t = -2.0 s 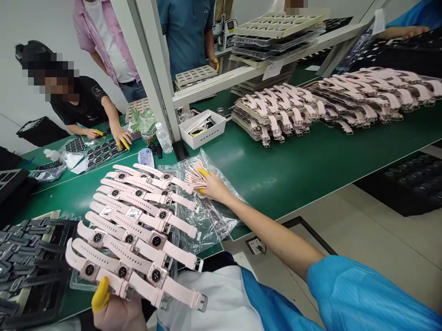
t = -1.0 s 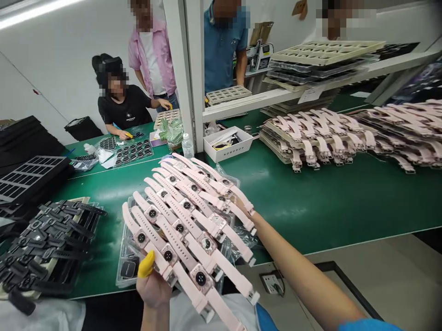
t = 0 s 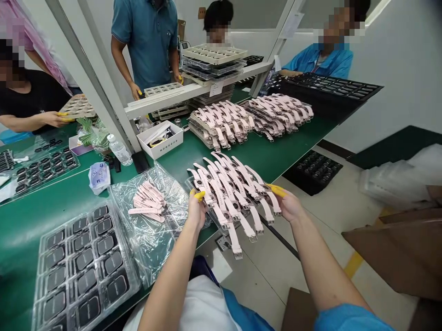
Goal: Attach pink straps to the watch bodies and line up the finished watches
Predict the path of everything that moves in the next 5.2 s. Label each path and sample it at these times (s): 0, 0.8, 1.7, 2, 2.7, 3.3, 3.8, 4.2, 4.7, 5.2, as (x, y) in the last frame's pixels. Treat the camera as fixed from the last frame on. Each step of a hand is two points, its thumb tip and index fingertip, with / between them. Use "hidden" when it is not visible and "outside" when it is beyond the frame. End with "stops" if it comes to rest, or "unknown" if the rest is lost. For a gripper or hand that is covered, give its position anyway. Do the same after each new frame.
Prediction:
clear tray of pink watches: (231, 193) (214, 183) (209, 184) (214, 184) stops
square smartwatch body: (101, 212) (101, 212) (101, 212) (101, 212) (106, 213) (109, 213) (109, 209) (122, 211) stops
pink perforated strap: hidden hidden hidden hidden hidden (152, 198) (128, 216) (126, 221) stops
pink buckle strap: hidden hidden hidden hidden hidden (154, 186) (126, 207) hidden hidden hidden
left hand: (206, 193)/(200, 185) (192, 189)/(174, 186) (195, 190)/(176, 183) (184, 206)/(175, 185) (100, 232)/(103, 221) (104, 219)/(107, 217) (109, 210)/(108, 205) (118, 222)/(126, 204) (120, 216)/(126, 203) (124, 217)/(131, 213)
right hand: (269, 188)/(267, 185) (247, 175)/(243, 172) (244, 175)/(238, 172) (248, 174)/(248, 171) (158, 209)/(157, 202) (149, 189)/(154, 187) (122, 201)/(123, 211) (115, 217)/(123, 221) (117, 210)/(128, 211) (117, 210)/(127, 208)

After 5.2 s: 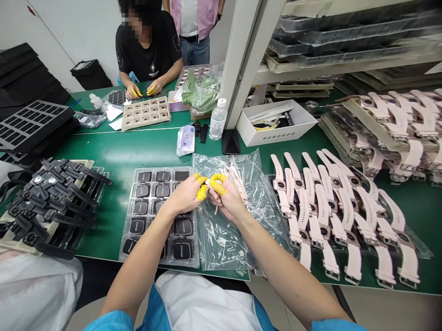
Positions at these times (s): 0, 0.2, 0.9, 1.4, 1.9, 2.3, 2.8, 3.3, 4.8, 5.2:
square smartwatch body: (204, 184) (200, 182) (200, 179) (204, 182) (204, 182) (205, 183) (202, 186) (202, 185) (180, 174) (180, 174)
square smartwatch body: (163, 176) (163, 176) (163, 176) (163, 176) (163, 176) (163, 176) (163, 176) (163, 176) (162, 177) (174, 170)
pink perforated strap: (215, 196) (212, 195) (205, 204) (209, 202) (209, 203) (212, 203) (202, 209) (197, 212) (163, 169) (163, 169)
pink buckle strap: hidden hidden (211, 185) (214, 188) (214, 188) (216, 190) (211, 191) (211, 190) (196, 182) (196, 182)
pink perforated strap: hidden hidden hidden hidden hidden hidden hidden hidden (224, 186) (233, 178)
pink buckle strap: hidden hidden hidden hidden hidden hidden hidden hidden (228, 188) (219, 176)
left hand: (205, 188)/(210, 187) (205, 185)/(208, 176) (201, 183)/(207, 174) (201, 184)/(213, 178) (201, 185)/(214, 177) (204, 187)/(215, 176) (202, 190)/(210, 185) (204, 190)/(211, 179) (163, 177)/(162, 176) (178, 171)/(176, 168)
right hand: (209, 181)/(213, 182) (211, 180)/(212, 181) (208, 184)/(210, 187) (205, 186)/(208, 190) (207, 187)/(210, 192) (210, 184)/(214, 189) (205, 186)/(210, 191) (206, 184)/(210, 190) (231, 191)/(235, 196) (235, 180)/(238, 178)

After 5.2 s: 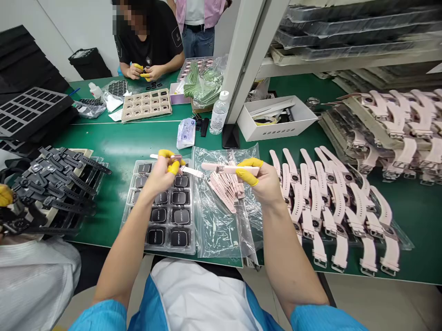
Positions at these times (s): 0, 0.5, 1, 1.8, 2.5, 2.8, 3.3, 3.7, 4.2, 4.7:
square smartwatch body: (174, 160) (187, 166) (197, 178) (196, 180) (155, 154) (197, 174) (199, 177) (197, 180) (198, 180) (171, 168)
pink perforated strap: (231, 169) (212, 177) (208, 192) (215, 196) (180, 171) (199, 197) (198, 196) (198, 199) (197, 202) hidden
pink buckle strap: (218, 167) (223, 189) (212, 202) (210, 195) (208, 190) (206, 181) (206, 182) (206, 185) (207, 184) (193, 176)
left hand: (178, 162)/(175, 158) (191, 172)/(194, 162) (192, 185)/(208, 175) (197, 185)/(205, 180) (164, 152)/(162, 152) (196, 180)/(204, 171) (195, 180)/(208, 173) (198, 185)/(205, 174) (197, 184)/(207, 176) (165, 171)/(171, 169)
right hand: (233, 170)/(237, 170) (225, 171)/(221, 173) (199, 184)/(200, 191) (200, 178)/(204, 185) (197, 185)/(199, 193) (201, 180)/(203, 185) (201, 182)/(203, 185) (199, 182)/(204, 186) (198, 183)/(203, 187) (207, 183)/(208, 188)

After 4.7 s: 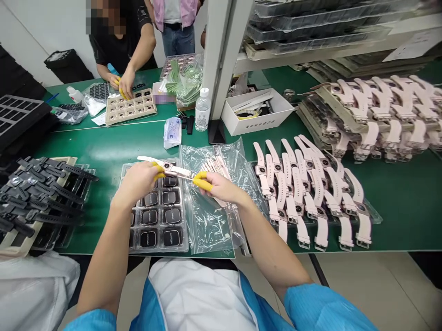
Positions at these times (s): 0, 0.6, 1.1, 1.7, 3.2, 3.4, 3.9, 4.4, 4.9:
square smartwatch body: (159, 170) (149, 169) stops
square smartwatch body: hidden hidden (129, 171) (164, 164) (183, 182) (182, 181) (180, 179) (133, 164) (184, 179)
pink buckle strap: (181, 176) (162, 174) stops
pink perforated strap: hidden hidden (223, 176) (227, 166) (196, 194) (196, 195) (195, 193) (164, 179) (185, 200)
pink buckle strap: hidden hidden (224, 171) (238, 157) hidden hidden hidden (196, 183) (192, 183)
left hand: (153, 173)/(160, 171) (142, 165)/(141, 162) (132, 175)/(135, 173) (169, 166)/(169, 165) (184, 187)/(190, 182) (182, 186)/(190, 180) (185, 183)/(188, 172) (146, 157)/(142, 159) (179, 184)/(193, 173)
right hand: (194, 181)/(197, 186) (228, 183)/(230, 184) (223, 177)/(226, 177) (236, 149)/(236, 152) (186, 181)/(192, 188) (186, 181)/(193, 188) (189, 177)/(192, 186) (186, 183)/(194, 187) (184, 185)/(188, 189)

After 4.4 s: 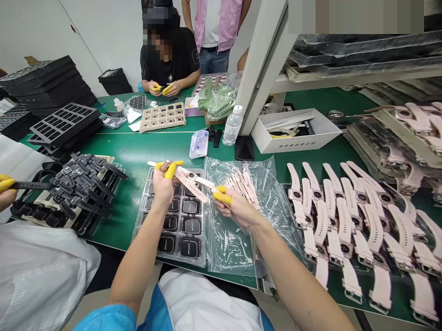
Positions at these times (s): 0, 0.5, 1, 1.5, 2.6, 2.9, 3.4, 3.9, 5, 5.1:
square smartwatch body: (166, 167) (211, 189) (212, 188) (212, 190) (159, 175) stops
square smartwatch body: (191, 190) (191, 190) (191, 190) (191, 190) (191, 190) (191, 190) (193, 189) (196, 179) (213, 188) (213, 189)
pink perforated strap: (191, 186) (209, 210) (210, 208) (209, 212) hidden hidden (146, 171) stops
pink buckle strap: (221, 195) (218, 195) (220, 195) (221, 194) (173, 179) stops
pink perforated strap: hidden hidden hidden hidden hidden (252, 193) (256, 195) (233, 200) (223, 206) (224, 207)
pink buckle strap: hidden hidden hidden hidden hidden (253, 196) (256, 199) (232, 207) hidden hidden
left hand: (176, 163)/(171, 164) (203, 193)/(219, 185) (209, 192)/(220, 183) (210, 195)/(219, 183) (147, 174)/(152, 174) (149, 170)/(152, 169) (192, 197)/(192, 191) (197, 187)/(195, 186) (211, 192)/(223, 182) (213, 193)/(225, 183)
right hand: (212, 193)/(218, 199) (210, 195)/(213, 200) (215, 191)/(219, 196) (214, 191)/(217, 196) (248, 198)/(253, 198) (255, 194)/(256, 196) (254, 173)/(255, 182) (229, 180)/(232, 192) (219, 189)/(220, 194) (218, 190)/(219, 194)

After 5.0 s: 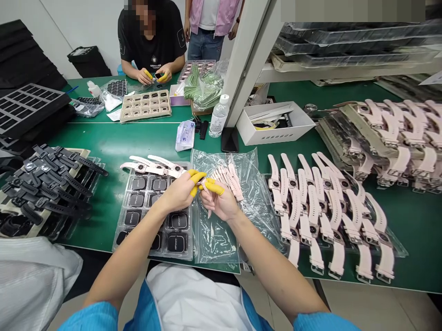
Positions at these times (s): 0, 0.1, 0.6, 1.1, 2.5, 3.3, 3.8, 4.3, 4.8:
square smartwatch body: (199, 182) (198, 183) (197, 184) (185, 171) (198, 182) (179, 172) (174, 183) (177, 181) (178, 181)
pink perforated strap: (209, 200) (210, 200) (212, 202) (200, 185) (199, 204) hidden hidden hidden (157, 171)
pink buckle strap: hidden hidden hidden (210, 196) (208, 186) (195, 177) (189, 188) (194, 189) (193, 187)
left hand: (197, 186)/(209, 175) (199, 187)/(210, 176) (197, 189)/(203, 187) (194, 173)/(191, 170) (198, 186)/(208, 176) (172, 177)/(182, 168) (163, 177)/(166, 179) (165, 174)/(166, 172) (157, 188)/(157, 185)
right hand: (205, 183)/(205, 188) (204, 183)/(205, 188) (200, 186)/(205, 193) (201, 182)/(199, 194) (202, 184)/(206, 189) (202, 185)/(203, 191) (197, 189)/(195, 189) (205, 181)/(204, 181) (237, 189)/(238, 187)

